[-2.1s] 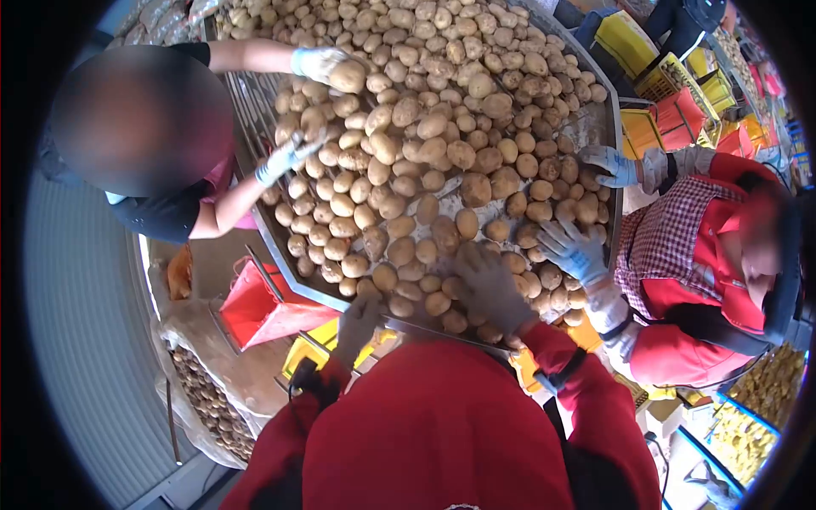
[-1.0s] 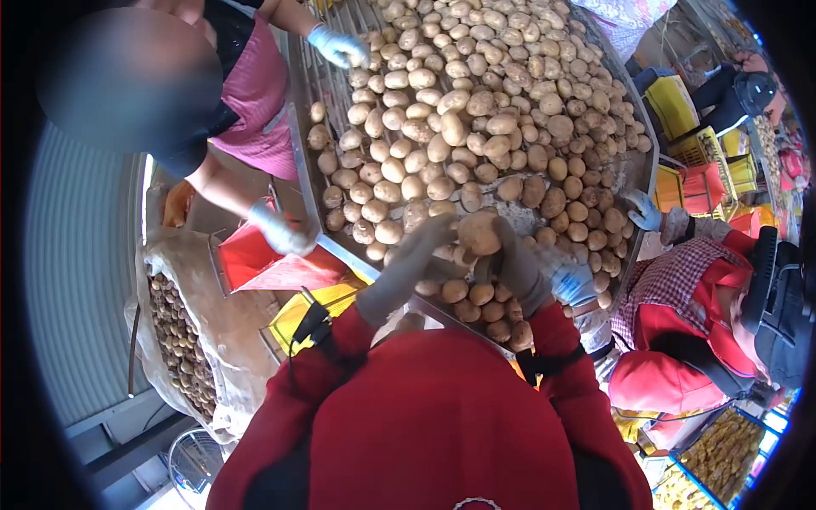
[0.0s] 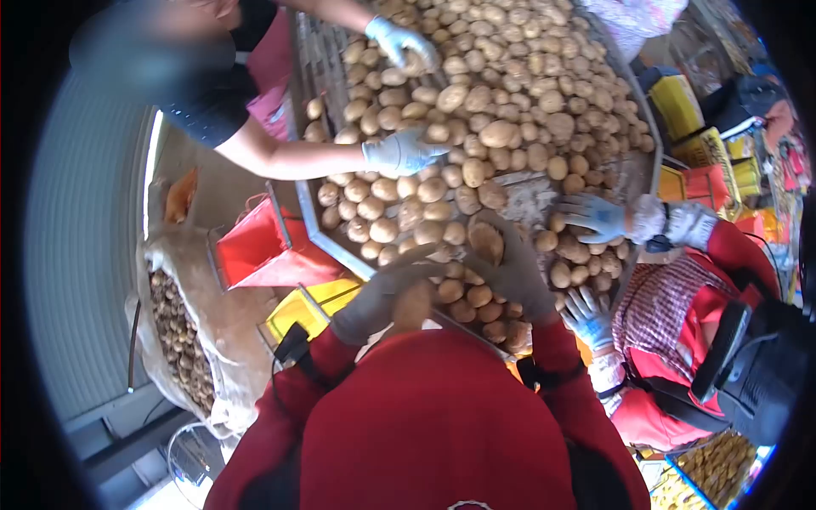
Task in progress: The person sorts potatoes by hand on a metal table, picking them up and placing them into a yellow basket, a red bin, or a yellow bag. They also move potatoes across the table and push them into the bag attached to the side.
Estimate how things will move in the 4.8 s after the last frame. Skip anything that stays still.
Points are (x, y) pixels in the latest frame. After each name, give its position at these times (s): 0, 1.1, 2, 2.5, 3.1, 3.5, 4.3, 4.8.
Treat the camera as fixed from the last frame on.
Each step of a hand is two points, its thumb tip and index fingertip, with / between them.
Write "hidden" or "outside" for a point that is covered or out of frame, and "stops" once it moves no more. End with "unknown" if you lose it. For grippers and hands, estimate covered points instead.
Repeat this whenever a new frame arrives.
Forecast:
large round potato: (412, 306) (313, 350) (328, 355) hidden hidden hidden hidden hidden
scuffed brown potato: (486, 241) (299, 305) (325, 324) hidden hidden hidden hidden hidden
left hand: (426, 275)/(441, 252) (307, 317)/(318, 286) (316, 325)/(333, 312) (288, 281)/(277, 271) (481, 294)/(492, 276) (377, 270)/(377, 257) (364, 252)/(357, 225) (369, 253)/(365, 232)
right hand: (472, 256)/(483, 210) (325, 309)/(317, 285) (354, 254)/(350, 256) (423, 305)/(416, 282) (517, 293)/(521, 274) (425, 209)/(422, 191) (473, 167)/(490, 140) (435, 271)/(424, 243)

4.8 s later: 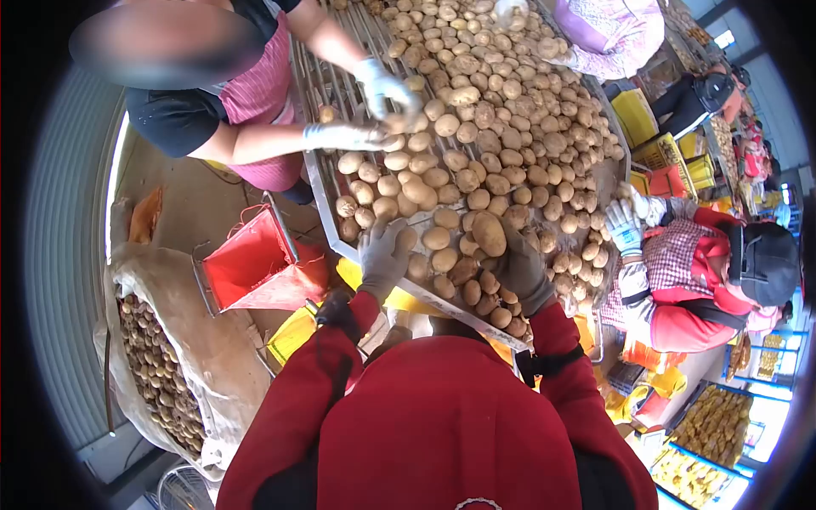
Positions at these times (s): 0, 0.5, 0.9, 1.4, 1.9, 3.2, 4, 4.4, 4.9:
long oval potato: (488, 233) (382, 305) (429, 287) (427, 297) (388, 320) hidden hidden hidden hidden
tan oval potato: hidden hidden (498, 222) (430, 264) (386, 285) hidden hidden hidden hidden
left hand: (409, 242)/(404, 223) (402, 314)/(395, 283) (447, 289)/(448, 253) (426, 281)/(438, 268) (398, 314)/(394, 277) (299, 341)/(293, 329) (433, 249)/(428, 221) (430, 249)/(425, 221) (425, 252)/(421, 223)
right hand: (503, 230)/(482, 214) (474, 283)/(476, 271) (488, 234)/(484, 211) (472, 226)/(481, 218) (470, 241)/(465, 226) (502, 353)/(496, 341) (511, 337)/(513, 314) (504, 331)/(505, 309) (531, 259)/(542, 252)

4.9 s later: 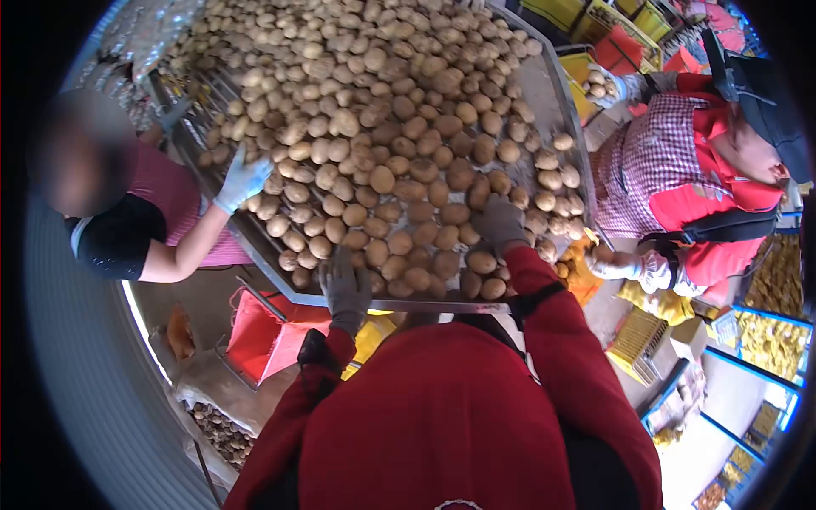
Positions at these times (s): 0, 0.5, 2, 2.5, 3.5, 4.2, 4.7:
large brown potato: (479, 194) (484, 198) (461, 239) (421, 259) (309, 394) (321, 403) hidden
blemished brown potato: hidden hidden (479, 277) (460, 278) (312, 361) (310, 374) (320, 373)
left hand: (362, 270)/(344, 247) (364, 264)/(343, 242) (469, 257)/(453, 213) (448, 272)/(412, 230) (282, 395)/(301, 370) (310, 396)/(318, 383) (331, 375)/(322, 357)
right hand: (479, 217)/(491, 202) (493, 183)/(492, 170) (457, 252)/(440, 239) (433, 265)/(415, 242) (320, 368)/(282, 350) (301, 364)/(293, 363) (313, 372)/(297, 361)

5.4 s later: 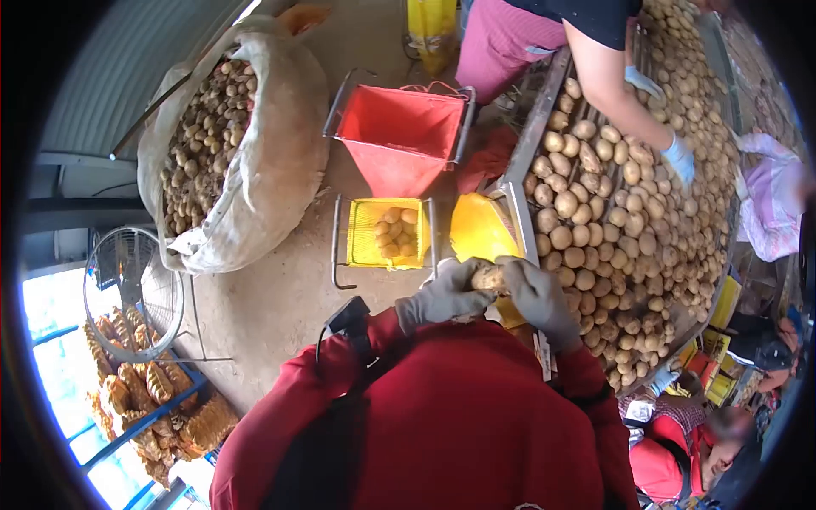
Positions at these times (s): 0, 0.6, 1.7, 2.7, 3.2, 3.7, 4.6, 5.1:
large rough potato: hidden hidden hidden (474, 362) (500, 405) (488, 375) (508, 387) (517, 392)
left hand: (483, 297)/(490, 278) (404, 220)/(403, 215) (404, 230)/(405, 227) (470, 394)/(479, 332) (499, 419)/(518, 392) (474, 390)/(491, 365) (407, 232)/(407, 229) (405, 250)/(440, 249)
right hand: (511, 274)/(505, 265) (568, 339)/(569, 329) (564, 336)/(578, 326) (508, 379)/(534, 353) (532, 373)/(517, 356) (484, 386)/(493, 362) (501, 378)/(489, 380) (518, 382)/(521, 373)

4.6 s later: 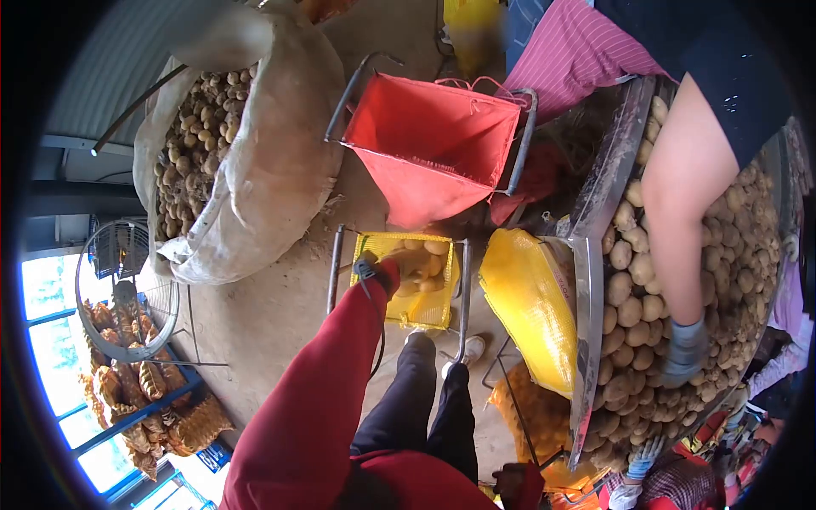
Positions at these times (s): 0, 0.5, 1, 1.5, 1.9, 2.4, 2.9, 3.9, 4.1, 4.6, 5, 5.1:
large rough potato: (537, 499) (545, 498) (620, 496) (608, 465) hidden hidden hidden hidden hidden hidden hidden hidden
large tan potato: hidden (471, 382) (652, 398) hidden hidden hidden hidden hidden hidden hidden hidden hidden
bunch of loose potatoes: hidden hidden hidden hidden hidden (604, 477) (604, 477) (604, 477) (617, 466) (610, 455) (622, 469) (629, 473)
left hand: (428, 271)/(429, 267) (430, 366)/(485, 353) (648, 409)/(666, 383) (620, 425)/(643, 413) (633, 391)/(654, 367) (627, 382)/(646, 362) (549, 496)/(563, 477) (602, 357)/(574, 332) (601, 351)/(579, 336) (602, 352)/(581, 341) (601, 359)/(579, 342) (598, 364)/(579, 347)
right hand: (525, 466)/(510, 464) (548, 490)/(554, 478) (623, 500)/(635, 479) (606, 466)/(616, 455) (614, 451)/(634, 436) (645, 431)/(649, 420) (571, 506)/(574, 492) (574, 496)/(585, 490) (604, 458)/(625, 451) (606, 463)/(623, 455) (622, 467)/(635, 455) (626, 478)/(645, 458)

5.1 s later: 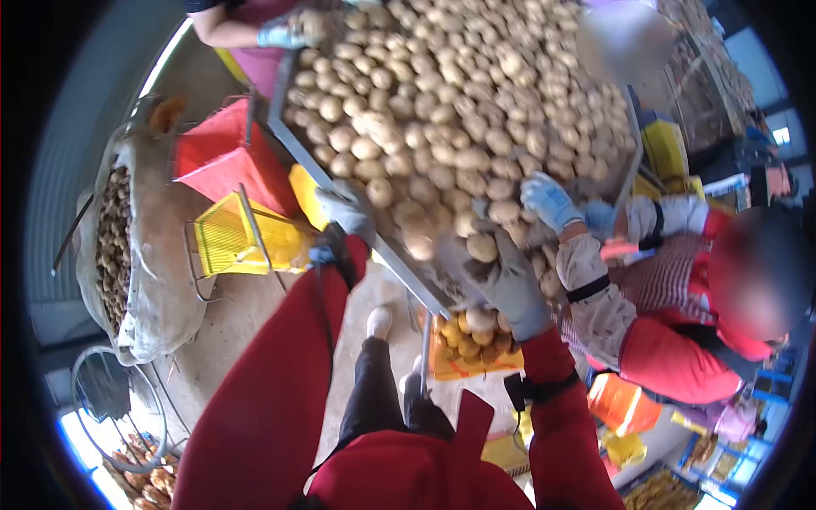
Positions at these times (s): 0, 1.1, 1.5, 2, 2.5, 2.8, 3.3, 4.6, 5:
bunch of loose potatoes: (485, 261) (494, 238) (487, 266) (460, 258) (486, 257) (498, 267) (510, 275) (484, 302) (489, 312)
left hand: (339, 183)/(329, 188) (341, 180)/(323, 182) (341, 180)/(331, 186) (339, 180)/(326, 188) (340, 181)/(327, 187) (343, 189)/(341, 205) (342, 185)/(337, 206) (347, 186)/(341, 207) (431, 266)/(422, 241)
right hand: (471, 262)/(480, 228) (423, 221)/(426, 192) (502, 276)/(510, 253) (459, 245)/(462, 227) (436, 247)/(438, 230) (481, 270)/(479, 258) (542, 274)/(551, 266) (461, 261)/(462, 240) (492, 324)/(519, 305)

